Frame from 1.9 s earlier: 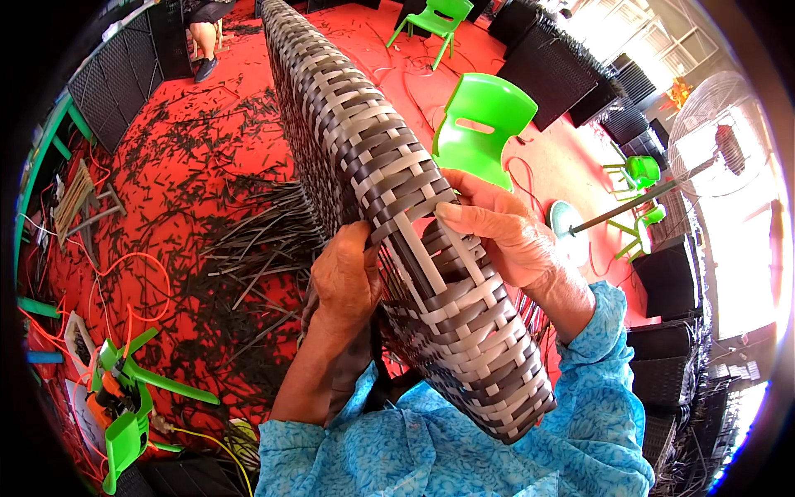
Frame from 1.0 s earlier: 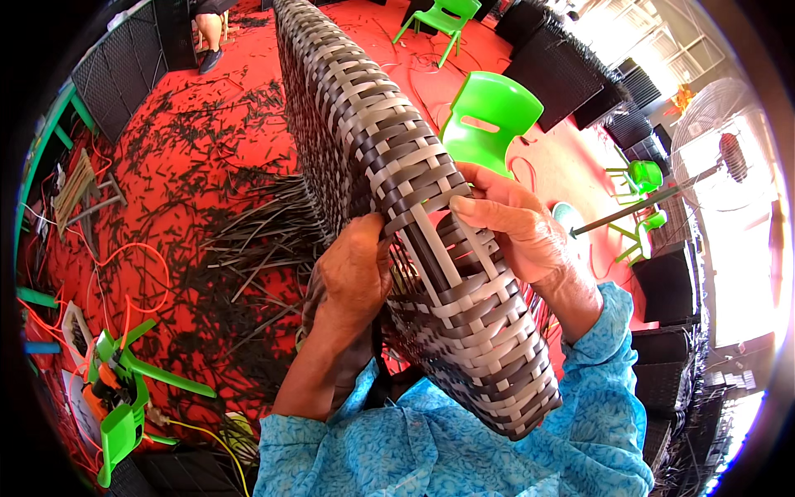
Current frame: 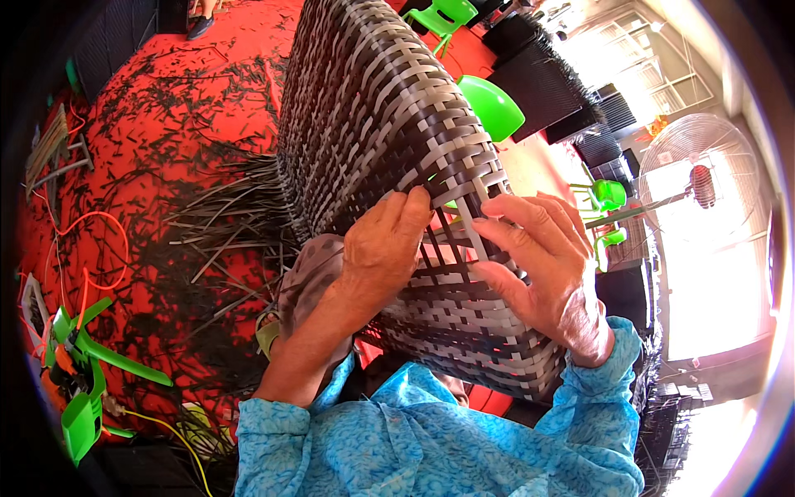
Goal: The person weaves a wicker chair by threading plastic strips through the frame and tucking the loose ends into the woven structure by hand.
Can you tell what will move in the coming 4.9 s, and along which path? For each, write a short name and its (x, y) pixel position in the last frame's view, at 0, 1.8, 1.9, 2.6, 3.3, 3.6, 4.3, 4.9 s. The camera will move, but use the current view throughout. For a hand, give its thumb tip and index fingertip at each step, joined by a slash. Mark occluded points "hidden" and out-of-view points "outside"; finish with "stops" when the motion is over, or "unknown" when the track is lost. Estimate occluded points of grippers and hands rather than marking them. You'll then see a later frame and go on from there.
brown and gray woven wicker chair panel: (404, 186) (410, 223) (411, 225) (416, 209) (418, 211) (415, 208) (412, 207) (410, 218)
long gray plastic strip: (447, 195) (437, 151) (453, 190) (523, 176) (514, 175) (523, 173) (516, 179) (473, 224)
left hand: (419, 221)/(421, 188) (466, 331)/(488, 303) (481, 338)/(503, 313) (429, 216)/(428, 204) (480, 235)/(458, 197) (466, 211)/(460, 191) (470, 217)/(466, 197) (469, 234)/(461, 224)
right hand: (489, 267)/(490, 225) (511, 202)/(448, 196) (518, 194)/(446, 191) (579, 174)/(574, 166) (579, 147)/(592, 142) (582, 151)/(595, 145) (563, 152)/(571, 154) (470, 216)/(455, 195)

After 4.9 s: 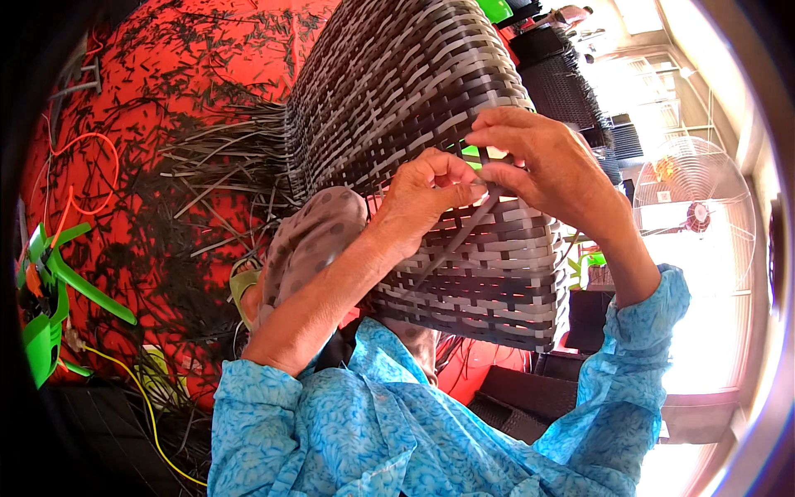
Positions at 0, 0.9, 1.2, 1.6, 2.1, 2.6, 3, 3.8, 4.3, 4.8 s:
long gray plastic strip: (487, 183) (470, 188) (471, 187) (451, 195) (424, 193) (441, 189) (441, 191) (417, 191) (416, 192) (423, 192)
left hand: (480, 194)/(473, 184) (449, 184)/(463, 173) (457, 185)/(469, 181) (439, 199)/(435, 211) (404, 186)/(410, 193) (434, 195)/(446, 183) (432, 202)/(427, 205) (404, 188)/(414, 189) (404, 193)/(409, 189) (417, 205)/(424, 197)
right hand: (488, 171)/(476, 148) (491, 172)/(483, 161) (482, 166)/(478, 155) (472, 184)/(463, 163) (443, 193)/(441, 186) (453, 180)/(450, 173) (449, 177)/(448, 166) (427, 187)/(426, 179) (433, 187)/(435, 179) (435, 182)/(429, 178)

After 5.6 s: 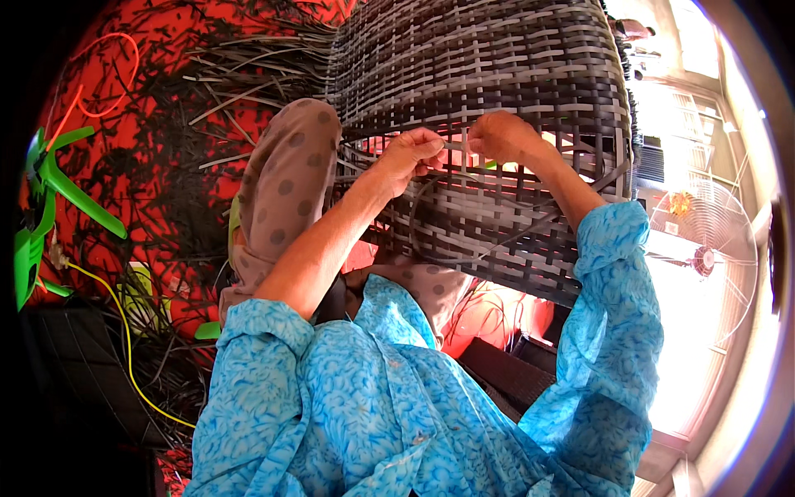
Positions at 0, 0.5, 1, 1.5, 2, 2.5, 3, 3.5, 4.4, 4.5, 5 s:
brown and gray woven wicker chair panel: (478, 124) (481, 126) (478, 126) (479, 126) (480, 130) (491, 132) (513, 135) (546, 137) (583, 143) stops
long gray plastic strip: (457, 147) (469, 149) (448, 146) (448, 152) (450, 153) (344, 140) (372, 156) (412, 151) hidden hidden hidden
left hand: (441, 140)/(439, 145) (442, 144)/(442, 149) (434, 141)/(435, 146) (439, 152)/(450, 144) (446, 148)/(438, 153) (194, 157)/(187, 159) (234, 170)/(227, 146) (353, 151)/(355, 146) (586, 145)/(598, 115) (595, 141)/(609, 113) (572, 130)/(597, 101)
right hand: (469, 144)/(471, 144) (483, 91)/(478, 92) (464, 144)/(468, 153) (462, 146)/(475, 141) (467, 183)/(478, 160) (569, 180)/(561, 153) (649, 207)/(645, 182) (597, 216)/(627, 179) (625, 156)/(613, 132) (621, 145)/(611, 124) (629, 138)/(615, 115)

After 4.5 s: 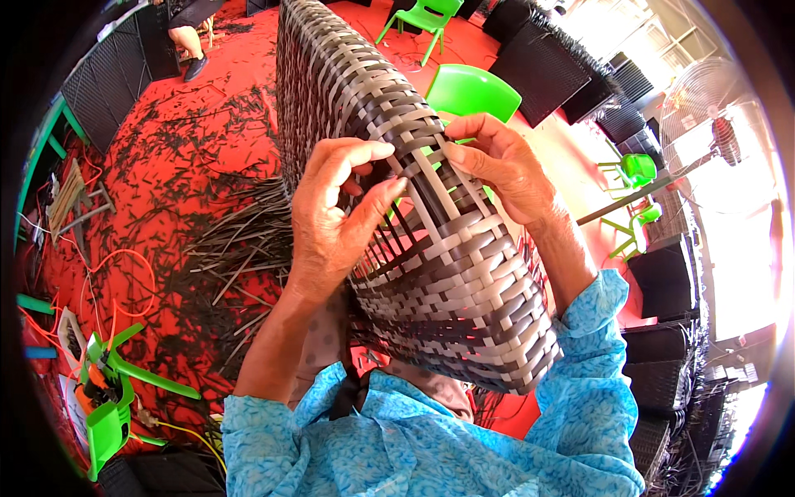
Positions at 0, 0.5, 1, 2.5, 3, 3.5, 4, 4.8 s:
brown and gray woven wicker chair panel: (400, 193) (396, 192) (380, 223) (349, 216) (331, 226) (315, 226) (298, 230) (283, 263)
left hand: (399, 188)/(386, 150) (385, 193)/(375, 147) (379, 222)/(367, 199) (324, 219)/(309, 177) (304, 202)/(308, 182) (287, 215)/(294, 193) (270, 229)/(275, 203) (210, 256)/(206, 227)
right hand: (451, 149)/(443, 132) (448, 137)/(438, 119) (455, 212)/(460, 130) (409, 208)/(410, 143) (385, 235)/(360, 184) (327, 220)/(297, 210) (317, 236)/(285, 233) (278, 234)/(270, 238)

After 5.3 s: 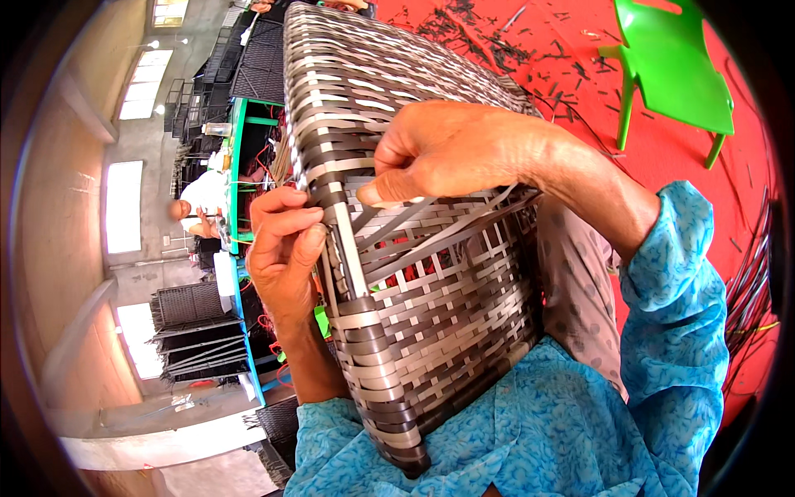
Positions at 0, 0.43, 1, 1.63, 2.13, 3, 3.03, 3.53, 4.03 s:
brown and gray woven wicker chair panel: (404, 224) (392, 222) (393, 229) (397, 218) (392, 218) (370, 227) (370, 228) (365, 231) (343, 239)
long gray-brown plastic strip: (356, 199) (347, 198) (288, 198) (336, 312) (383, 290) (346, 312) (349, 301) (335, 333) (338, 359)
light gray plastic strip: hidden hidden hidden hidden hidden (718, 350) (721, 352) (726, 305) (680, 107)
left hand: (322, 232)/(313, 214) (332, 232)/(325, 216) (312, 213)/(316, 209) (290, 230)/(250, 208) (289, 234)/(254, 211) (288, 229)/(258, 219) (287, 230)/(257, 220) (286, 233)/(261, 220) (297, 248)/(280, 238)
right hand: (371, 200)/(411, 200) (347, 193)/(414, 189) (308, 214)/(355, 199) (515, 328)/(502, 322) (629, 284)/(621, 275) (737, 364)/(738, 354) (735, 372)/(737, 363) (760, 352)/(759, 341) (686, 161)/(676, 150)

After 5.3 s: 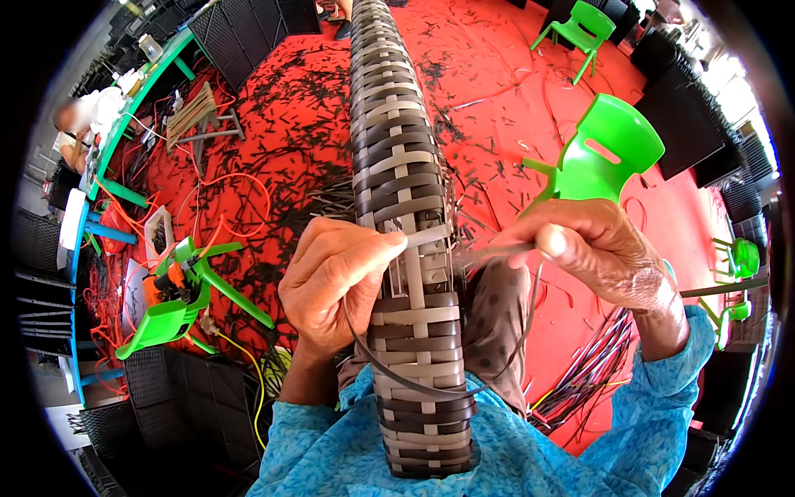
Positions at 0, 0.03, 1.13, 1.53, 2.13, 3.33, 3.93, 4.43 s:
brown and gray woven wicker chair panel: (410, 230) (410, 229) (425, 233) (431, 233) (439, 236) (432, 245) (452, 250) (461, 256)
light gray plastic strip: (497, 252) (484, 217) (494, 178) (490, 202) (483, 217) (464, 210) (477, 221) (482, 235)
left hand: (397, 252)/(398, 234) (395, 251)/(395, 234) (412, 250)/(406, 226) (416, 256)/(411, 226) (427, 229)/(415, 228) (421, 235)/(452, 241) (451, 246)/(463, 229) (465, 245)/(470, 241)
right hand: (525, 236)/(500, 240) (533, 232)/(506, 237) (536, 149)/(576, 166) (525, 184)/(537, 206) (510, 212)/(504, 222) (472, 198)/(503, 210) (485, 217)/(517, 219) (495, 242)/(516, 222)

